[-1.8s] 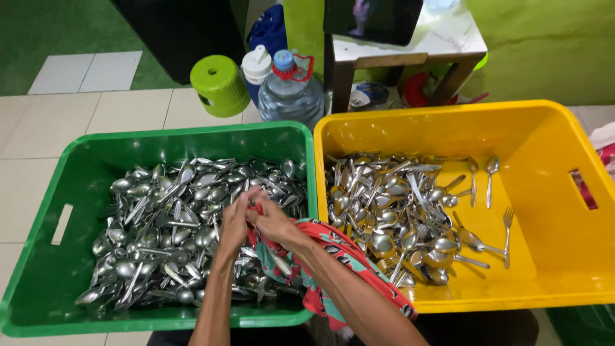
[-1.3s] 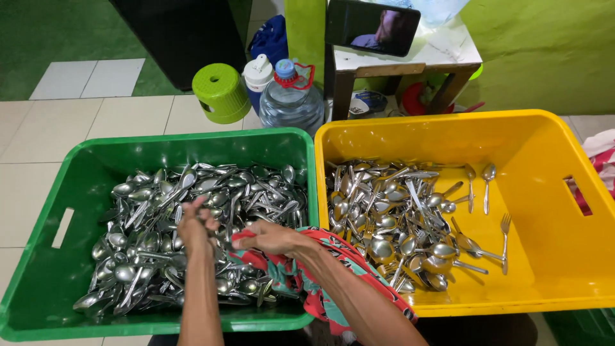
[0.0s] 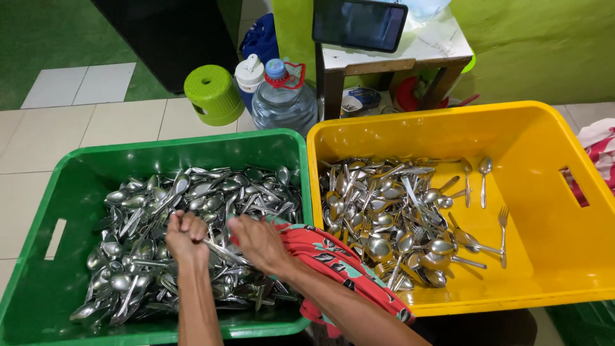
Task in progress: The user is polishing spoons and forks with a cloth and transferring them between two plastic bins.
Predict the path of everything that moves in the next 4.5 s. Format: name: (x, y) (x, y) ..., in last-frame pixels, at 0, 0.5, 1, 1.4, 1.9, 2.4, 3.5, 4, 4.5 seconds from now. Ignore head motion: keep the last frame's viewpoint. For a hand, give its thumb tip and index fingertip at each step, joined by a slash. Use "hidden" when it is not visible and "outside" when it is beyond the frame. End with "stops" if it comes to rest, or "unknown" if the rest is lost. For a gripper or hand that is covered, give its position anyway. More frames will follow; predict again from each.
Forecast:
red and teal floral cloth: (332, 264) (323, 269) (322, 263) (318, 252) (325, 256) (321, 255) (310, 261) (278, 272) (421, 227)
steel spoon: (216, 248) (209, 233) (220, 231) (222, 227) (226, 222) (226, 202) hidden (491, 213) (491, 213)
left hand: (173, 215)/(180, 215) (186, 208)/(197, 214) (197, 212)/(212, 203) (215, 227)/(230, 231) (232, 243)/(242, 239) (236, 223)/(244, 214) (221, 216)/(206, 208) (218, 228)/(225, 242) (362, 303)/(357, 286)
right hand: (228, 227)/(238, 241) (224, 251)/(231, 255) (224, 244)/(236, 252) (228, 216)/(226, 212) (240, 214)/(239, 206) (232, 228)/(234, 214) (238, 213)/(231, 217) (228, 255)/(251, 253) (417, 208)/(415, 165)

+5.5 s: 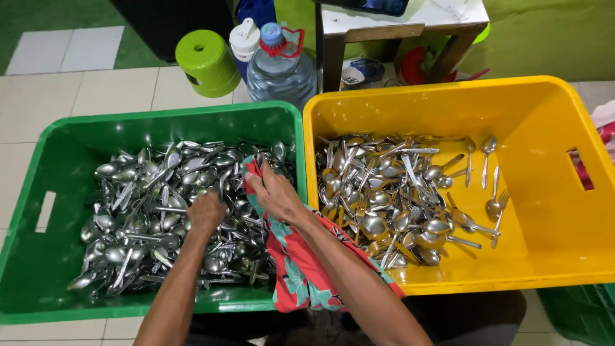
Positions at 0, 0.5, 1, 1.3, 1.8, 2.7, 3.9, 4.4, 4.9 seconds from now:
steel spoon: hidden hidden hidden (217, 184) (234, 194) (238, 194) (242, 196) (255, 185) (251, 199)
left hand: (224, 206)/(216, 206) (183, 200)/(181, 194) (222, 220)/(218, 218) (215, 215)/(227, 218) (228, 219)/(240, 227) (224, 217)/(237, 222) (240, 215)/(244, 218) (270, 230)/(246, 225) (221, 196)/(219, 185)
right hand: (248, 184)/(256, 187) (246, 184)/(257, 187) (255, 175)/(259, 191) (256, 170)/(257, 159) (248, 175)/(247, 174) (261, 161)/(256, 155) (243, 181)/(241, 163) (255, 171)/(254, 176) (240, 186)/(245, 190)

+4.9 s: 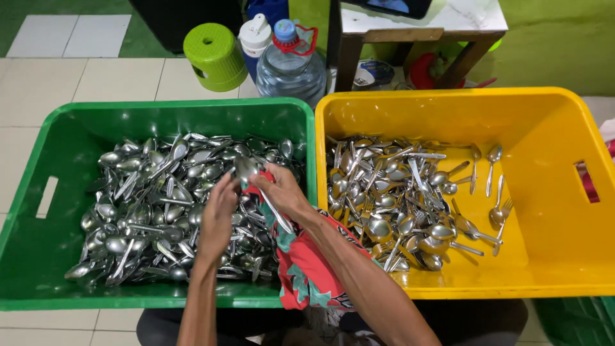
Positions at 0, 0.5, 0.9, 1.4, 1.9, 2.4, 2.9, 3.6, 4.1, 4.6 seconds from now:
red and teal floral cloth: (307, 255) (310, 256) (316, 257) (315, 264) (304, 251) (308, 256) (312, 259) (318, 266) (307, 255) (304, 252)
steel spoon: (261, 192) (240, 186) (215, 190) (193, 195) (243, 195) (250, 197) (216, 193) (215, 175) (226, 184) (250, 185)
left hand: (235, 187)/(230, 176) (216, 161)/(235, 150) (182, 176)/(200, 170) (170, 181)/(179, 175) (206, 157)/(234, 154) (225, 164)/(245, 174) (183, 167)/(203, 170) (231, 180)/(248, 174) (223, 200)/(240, 201) (228, 209)/(245, 205)
right hand: (251, 178)/(255, 183) (248, 179)/(239, 166) (244, 210)/(227, 201) (249, 193)/(255, 188) (253, 184)/(253, 186) (246, 196)/(250, 209) (238, 213)/(247, 221) (243, 201)/(243, 204) (252, 177)/(248, 167) (263, 164)/(264, 163)

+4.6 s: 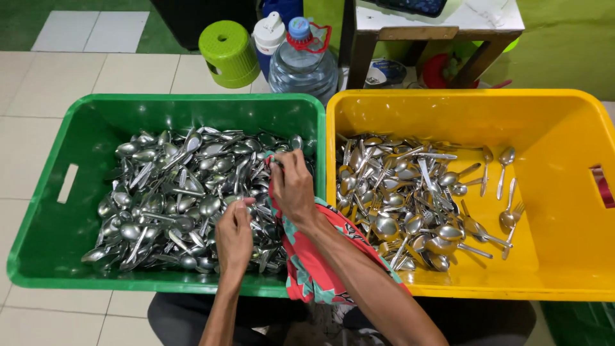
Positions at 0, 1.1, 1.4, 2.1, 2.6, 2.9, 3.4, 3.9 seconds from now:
red and teal floral cloth: (312, 252) (321, 262) (325, 261) (320, 264) (317, 266) (322, 268) (320, 257) (324, 255)
steel spoon: (259, 185) (260, 233) (250, 201) (238, 191) (221, 183) (183, 172) (245, 192) (233, 168)
left hand: (237, 207)/(254, 203) (240, 182)/(259, 176) (227, 177)/(245, 168) (218, 164)/(239, 178) (219, 178)/(235, 175) (187, 189)/(203, 184) (234, 219)/(246, 223) (238, 201)/(230, 178)
right hand: (273, 164)/(273, 162) (245, 206)/(256, 207) (244, 201)/(241, 192) (242, 206)/(245, 216) (243, 208)/(248, 214) (251, 210)/(241, 202) (259, 174)/(256, 170) (252, 213)/(253, 205)

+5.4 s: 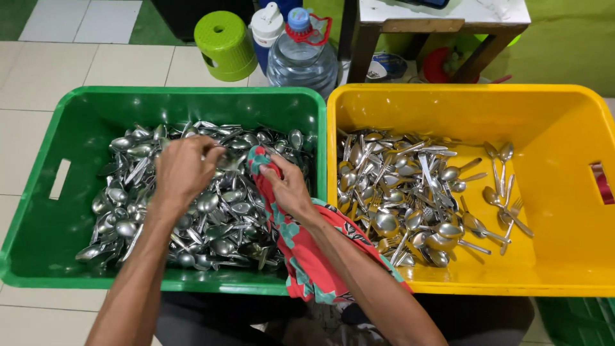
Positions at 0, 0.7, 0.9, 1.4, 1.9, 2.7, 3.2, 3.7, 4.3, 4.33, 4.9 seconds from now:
red and teal floral cloth: (309, 245) (306, 248) (310, 253) (315, 252) (318, 256) (315, 252) (321, 252) (323, 249) (317, 255) (317, 255) (325, 252)
steel spoon: (231, 161) (239, 173) (249, 176) (238, 168) (240, 157) (256, 190) (242, 182) (247, 195) (252, 195) (251, 196) (254, 219)
left hand: (220, 155)/(220, 156) (228, 158)/(228, 160) (239, 161)/(239, 164) (222, 152)/(220, 154) (250, 169)/(265, 164) (243, 204)/(258, 216) (236, 207)/(249, 211) (240, 216)/(246, 219) (249, 211)/(241, 203) (245, 202)/(239, 194) (231, 162)/(254, 155)
right hand: (262, 171)/(258, 163) (263, 170)/(256, 178) (252, 180)/(254, 186) (255, 188)/(254, 196) (258, 180)/(253, 185) (258, 175)/(262, 180) (252, 182)/(249, 180) (263, 175)/(249, 176) (257, 182)/(259, 184) (254, 185)/(258, 187) (256, 180)/(249, 166)

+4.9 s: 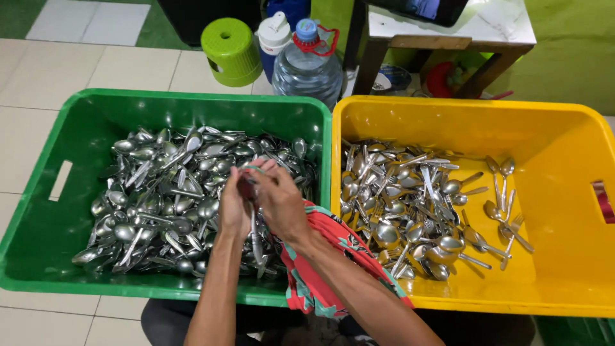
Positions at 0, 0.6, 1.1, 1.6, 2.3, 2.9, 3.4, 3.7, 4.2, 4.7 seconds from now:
steel spoon: (255, 226) (236, 188) (248, 188) (228, 192) (228, 187) (258, 197) (216, 172) (278, 133) hidden hidden
left hand: (233, 168)/(257, 161) (216, 168)/(217, 159) (231, 164)/(230, 158) (204, 170)/(204, 165) (211, 179)/(224, 170) (251, 217)/(259, 236) (223, 193)/(238, 196) (280, 157)/(281, 138) (290, 161)/(289, 157) (289, 142)/(290, 138)
right hand: (258, 187)/(251, 172) (248, 213)/(250, 208) (254, 189)/(259, 206) (240, 213)/(248, 217) (254, 201)/(250, 201) (265, 175)/(261, 167) (253, 224)/(249, 222) (248, 229)/(255, 234) (251, 219)/(253, 221) (256, 229)/(255, 228)

